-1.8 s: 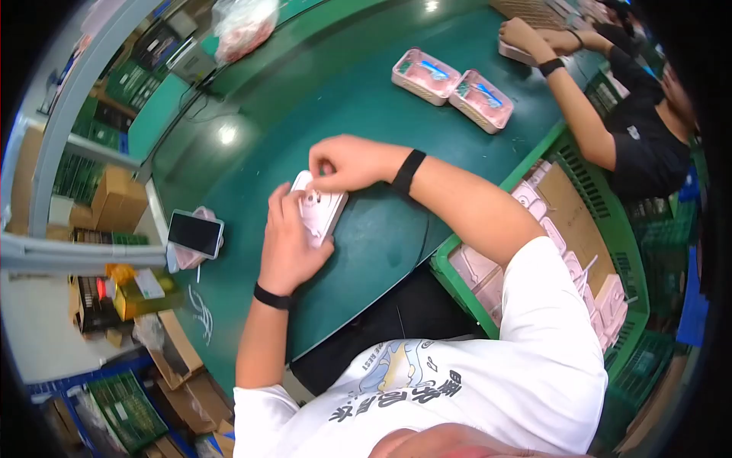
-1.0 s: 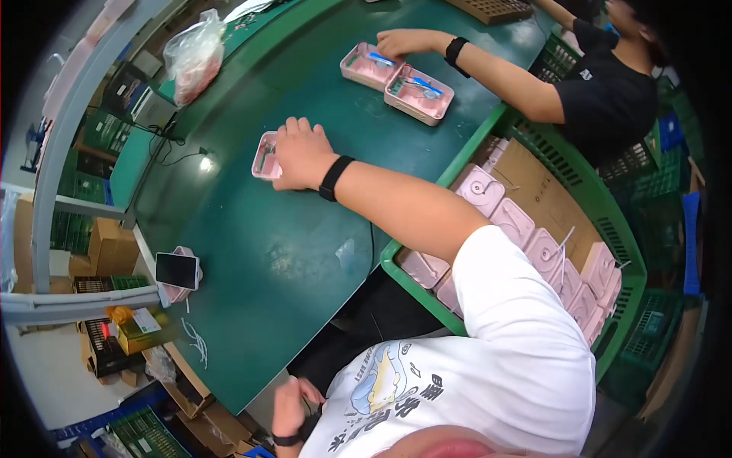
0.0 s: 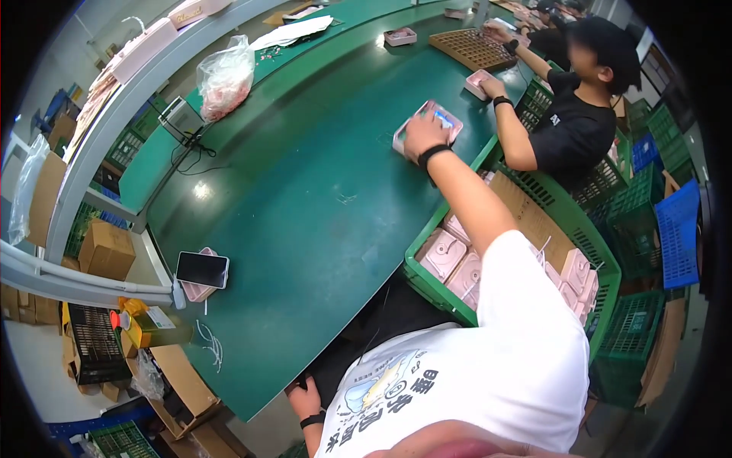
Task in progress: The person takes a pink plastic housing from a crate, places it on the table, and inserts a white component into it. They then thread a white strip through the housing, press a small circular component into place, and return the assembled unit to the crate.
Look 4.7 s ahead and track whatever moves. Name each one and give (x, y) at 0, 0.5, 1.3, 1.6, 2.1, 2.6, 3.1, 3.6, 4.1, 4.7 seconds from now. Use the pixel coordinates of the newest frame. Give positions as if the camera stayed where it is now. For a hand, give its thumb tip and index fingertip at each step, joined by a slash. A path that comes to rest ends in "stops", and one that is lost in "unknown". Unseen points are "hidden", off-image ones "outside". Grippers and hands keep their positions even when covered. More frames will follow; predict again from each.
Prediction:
pink plastic housing: (408, 135) (423, 102) stops
pink plastic housing: hidden hidden (503, 222) (513, 212) (495, 230) (489, 242) (412, 271) (287, 290) (296, 311) (296, 311)
pink plastic housing: (466, 210) (466, 210) (466, 210) (466, 210) (466, 210) (468, 210) (334, 242) (265, 330) (260, 336) (260, 336)
left hand: (309, 374)/(294, 374) (359, 360)/(351, 341) (349, 350)/(344, 342) (347, 344)/(345, 338) (342, 344)/(342, 339) (341, 342)/(342, 337) (354, 347)/(352, 341) (336, 354)/(336, 350) (343, 346)/(344, 342) (338, 348)/(339, 345)
right hand: (407, 135)/(415, 117) (499, 91)/(481, 113) (516, 202)/(519, 195) (526, 210)/(528, 212) (502, 232)/(505, 227) (472, 216)/(485, 221) (356, 251)/(374, 243) (290, 332)/(295, 314) (468, 271)/(480, 269) (453, 276)/(464, 269)

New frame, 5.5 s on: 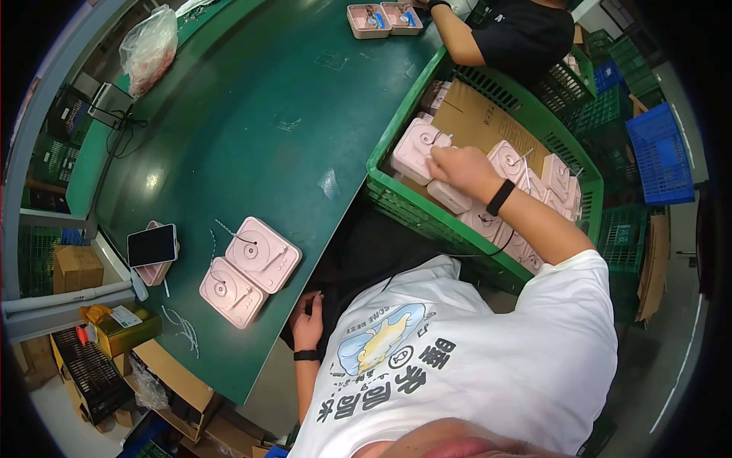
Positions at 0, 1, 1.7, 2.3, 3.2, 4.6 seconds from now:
pink plastic housing: (420, 150) (244, 224) stops
pink plastic housing: (451, 195) (287, 186) (294, 177) (275, 172) stops
left hand: (317, 298)/(318, 293) (275, 296)/(236, 275) (316, 213)/(257, 176) (265, 175)/(244, 158) (257, 164)/(250, 154) (256, 185)/(250, 185)
right hand: (429, 162)/(442, 163) (284, 196)/(284, 187) (291, 158)/(286, 156) (268, 151)/(267, 145) (274, 154)/(270, 150) (271, 158)/(260, 158)

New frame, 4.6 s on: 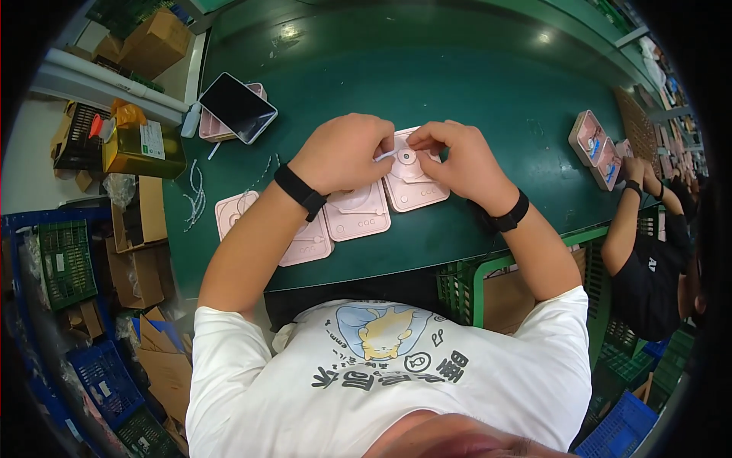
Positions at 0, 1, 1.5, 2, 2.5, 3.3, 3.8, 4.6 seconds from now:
pink plastic housing: (414, 172) (409, 179) (416, 178) (416, 175) (422, 174) (437, 153) (422, 157) (497, 92)
left hand: (387, 161)/(382, 154) (395, 203)/(403, 158) (392, 213)/(402, 157) (396, 212)/(409, 163) (399, 206)/(413, 160) (415, 155)/(411, 150) (411, 167)/(418, 135) (377, 143)/(360, 104)
right hand: (423, 155)/(415, 143) (415, 174)/(416, 164) (420, 173)/(426, 165) (427, 162)/(425, 151) (427, 160)/(427, 149) (440, 158)/(446, 152) (426, 155)/(444, 151) (462, 120)/(493, 92)

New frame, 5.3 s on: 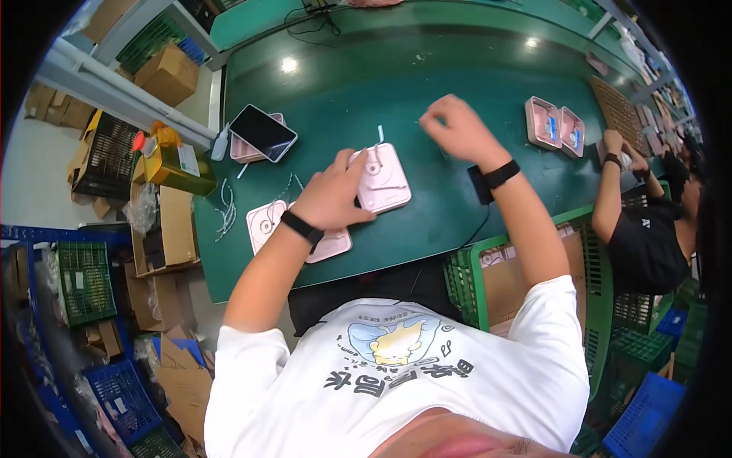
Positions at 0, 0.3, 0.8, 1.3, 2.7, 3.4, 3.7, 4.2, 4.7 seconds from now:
left hand: (367, 217)/(360, 150) (378, 193)/(377, 137) (373, 164)/(376, 141) (373, 163)/(376, 143) (373, 161)/(374, 144) (368, 157)/(367, 144) (243, 124)/(254, 101) (228, 142)/(258, 111) (286, 135)/(297, 108)
right hand: (426, 120)/(432, 112) (388, 148)/(387, 139) (405, 162)/(409, 154) (402, 163)/(403, 149) (401, 163)/(405, 150) (400, 161)/(399, 147) (397, 160)/(395, 145) (398, 162)/(395, 147) (393, 158)/(393, 138)

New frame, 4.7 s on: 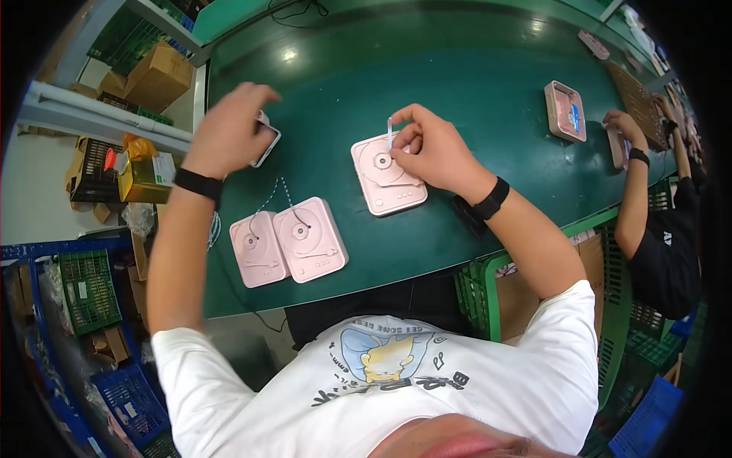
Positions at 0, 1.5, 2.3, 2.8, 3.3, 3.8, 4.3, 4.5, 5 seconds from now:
pink plastic housing: (389, 174) (382, 179) (386, 176) (388, 176) (393, 178) (396, 184) (388, 168) (372, 171) (382, 159)
left hand: (267, 134)/(276, 102) (371, 159)/(373, 152) (382, 161)/(380, 154) (384, 170)/(379, 157) (390, 170)/(379, 152) (379, 170)/(366, 155) (380, 168)/(378, 151) (372, 172)/(371, 163) (376, 171)/(371, 163)
right hand: (392, 154)/(392, 130) (404, 166)/(384, 157) (407, 172)/(411, 164) (408, 170)/(406, 159) (408, 168)/(407, 156) (389, 170)/(389, 160) (401, 166)/(412, 151) (391, 172)/(406, 161) (396, 172)/(407, 163)

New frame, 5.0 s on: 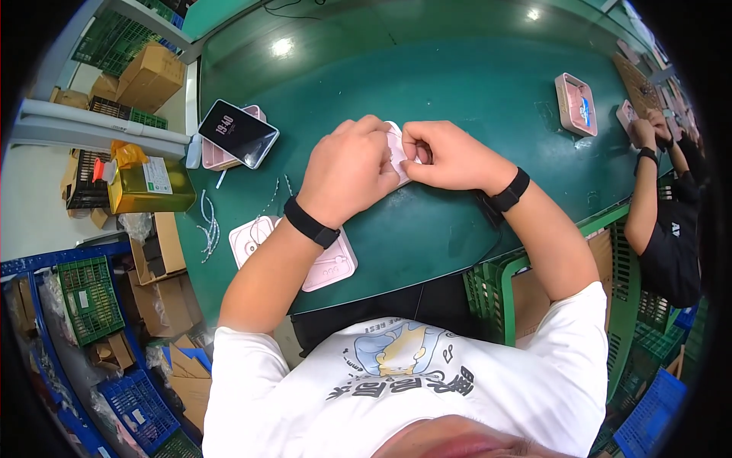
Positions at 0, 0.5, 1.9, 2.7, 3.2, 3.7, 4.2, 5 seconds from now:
pink plastic housing: (329, 260) (329, 260) (321, 250) (399, 180) stops
pink plastic housing: (395, 155) (384, 160) (554, 103) stops
left hand: (386, 166)/(381, 158) (378, 177)/(381, 141) (315, 73)/(321, 107) (379, 165)/(368, 149) (380, 168)/(365, 154) (379, 169)/(363, 155) (379, 166)/(364, 152) (382, 157)/(374, 140)
right hand: (408, 167)/(419, 157) (408, 165)/(416, 155) (360, 261)/(323, 200) (400, 151)/(397, 138) (411, 164)/(410, 157) (412, 165)/(411, 153) (416, 160)/(415, 150) (412, 161)/(399, 143)

